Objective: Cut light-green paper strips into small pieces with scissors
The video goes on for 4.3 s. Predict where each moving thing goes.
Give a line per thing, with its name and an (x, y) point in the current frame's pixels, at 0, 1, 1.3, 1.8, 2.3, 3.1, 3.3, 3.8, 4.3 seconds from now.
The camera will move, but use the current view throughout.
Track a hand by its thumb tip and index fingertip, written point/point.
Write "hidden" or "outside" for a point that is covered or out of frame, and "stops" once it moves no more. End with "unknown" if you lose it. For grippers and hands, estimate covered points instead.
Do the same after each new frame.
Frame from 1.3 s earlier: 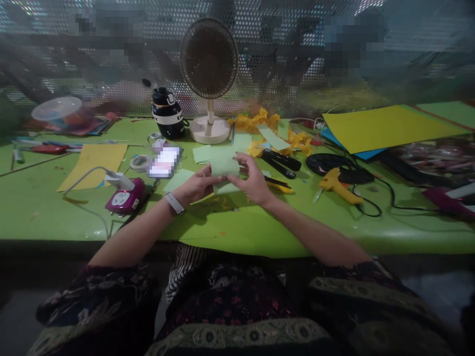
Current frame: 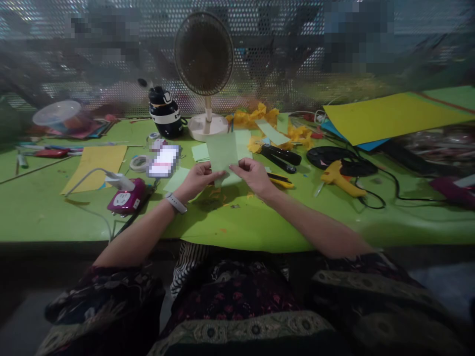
light-green paper strip: (223, 156) (223, 160) (223, 160) (222, 171) stops
left hand: (227, 173)/(225, 170) (226, 175)/(224, 165) (225, 176)/(224, 165) (223, 187)/(220, 180) (230, 192)/(229, 185) (238, 219)/(232, 190) stops
right hand: (227, 167)/(237, 172) (225, 166)/(236, 172) (225, 164)/(236, 173) (224, 177)/(233, 183) (228, 179)/(232, 184) (231, 171)/(232, 172) (234, 174)/(229, 170) (231, 199)/(226, 184) (232, 202)/(227, 178)

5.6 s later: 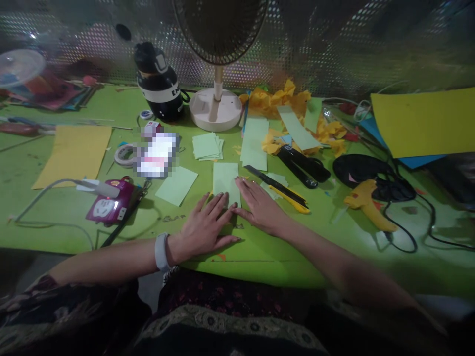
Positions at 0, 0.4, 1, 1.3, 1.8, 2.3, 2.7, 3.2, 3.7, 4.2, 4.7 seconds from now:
light-green paper strip: (226, 182) (227, 184) (227, 190) (228, 197) stops
yellow and black utility knife: (281, 191) (281, 191) (281, 191) (281, 191) (274, 184) (271, 182) (283, 184) (283, 181) (283, 193) (279, 205) (279, 205)
left hand: (238, 240)/(235, 207) (238, 239)/(236, 204) (225, 249)/(227, 205) (219, 247)/(222, 206) (220, 220)/(227, 192) (222, 211)/(228, 191) stops
right hand: (231, 211)/(233, 176) (231, 236)/(230, 196) (223, 243)/(221, 206) (234, 238)/(235, 205) (276, 188)/(274, 173) (277, 189)/(270, 177) (281, 186)/(286, 176) (282, 191)/(285, 188) (287, 207)/(285, 195) (278, 213)/(283, 206) (277, 213)/(283, 207)

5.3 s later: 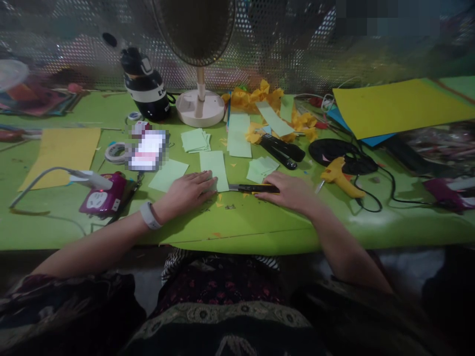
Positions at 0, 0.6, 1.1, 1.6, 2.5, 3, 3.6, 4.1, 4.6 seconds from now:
light-green paper strip: (214, 170) (213, 172) (211, 172) (209, 172) (210, 173) (214, 173) (217, 177) (221, 173) (225, 167)
yellow and black utility knife: (259, 189) (252, 191) (245, 192) (239, 192) (238, 202) (243, 202) stops
small light-green paper piece: hidden hidden hidden hidden hidden hidden hidden (209, 179) (193, 139)
left hand: (215, 192)/(217, 181) (212, 190)/(218, 172) (211, 187)/(214, 165) (210, 185)/(214, 164) (210, 189)/(213, 174) (211, 190)/(216, 175) (210, 190)/(214, 182) (212, 185)/(214, 177) (195, 152)/(189, 127)
right hand: (256, 194)/(263, 188) (251, 198)/(255, 190) (243, 201)/(249, 190) (239, 200)/(245, 191) (240, 197)/(242, 188) (217, 171)/(211, 160) (220, 169)/(211, 162) (224, 164)/(214, 153) (228, 160)/(218, 135)

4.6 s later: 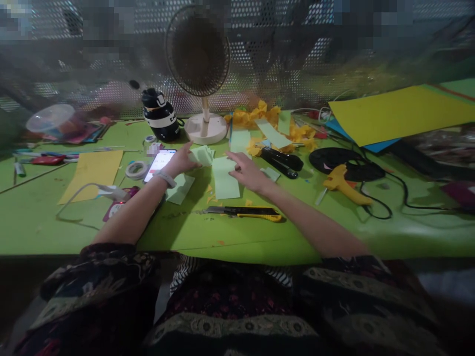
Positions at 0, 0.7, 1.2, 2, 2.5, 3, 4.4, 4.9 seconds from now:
light-green paper strip: (226, 178) (208, 181) (221, 181) stops
left hand: (202, 167)/(196, 146) (209, 170)/(209, 175) (220, 186)/(221, 183) (221, 188)/(225, 186) (222, 188)/(226, 187) (222, 188)/(221, 187) (229, 214)/(229, 189) (224, 200)/(226, 186)
right hand: (230, 172)/(221, 151) (230, 181)/(210, 169) (223, 188)/(223, 188) (220, 189)/(226, 188) (226, 177)/(235, 172) (224, 174)/(237, 181) (227, 177)/(231, 182) (227, 177)/(231, 182)

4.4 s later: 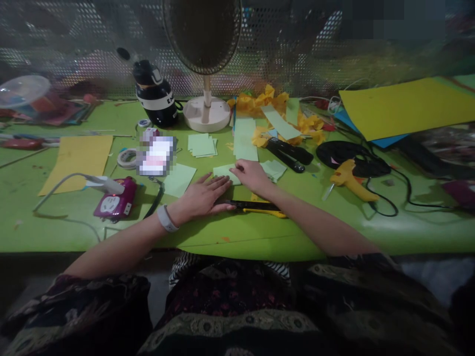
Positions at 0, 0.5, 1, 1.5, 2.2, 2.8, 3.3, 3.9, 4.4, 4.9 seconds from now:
yellow and black utility knife: (255, 207) (255, 207) (255, 207) (255, 207) (255, 207) (255, 207) (255, 207) (250, 208) (267, 192) (273, 187)
left hand: (234, 209)/(232, 182) (229, 194)/(229, 179) (233, 209)/(233, 184) (234, 213)/(233, 185) (226, 215)/(228, 185) (237, 184)/(225, 196) (236, 192)/(220, 196) (217, 176)/(213, 178) (228, 204)/(235, 180) (228, 204)/(234, 179)
right hand: (230, 169)/(235, 174) (230, 169)/(235, 175) (231, 169)/(234, 174) (233, 177)/(238, 164) (237, 181)/(240, 167) (237, 181)/(241, 168) (237, 181)/(241, 168) (243, 213)/(244, 197) (267, 199)/(270, 194) (273, 193)/(272, 189)

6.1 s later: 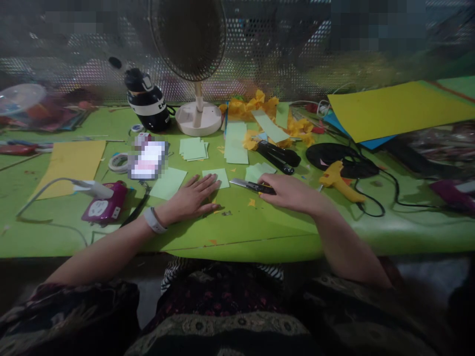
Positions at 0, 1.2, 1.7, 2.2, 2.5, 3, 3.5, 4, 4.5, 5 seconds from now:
yellow and black utility knife: (260, 189) (249, 190) (249, 190) (254, 191) (254, 188) (250, 186) (244, 190) (239, 190) (237, 193) (232, 199)
right hand: (260, 195)/(260, 191) (246, 198)/(241, 187) (253, 197)/(243, 189) (266, 199)/(262, 196) (262, 196)/(256, 187) (257, 191)/(242, 182) (252, 197)/(237, 186) (246, 197)/(235, 189) (244, 197)/(232, 190) (241, 202)/(227, 195)

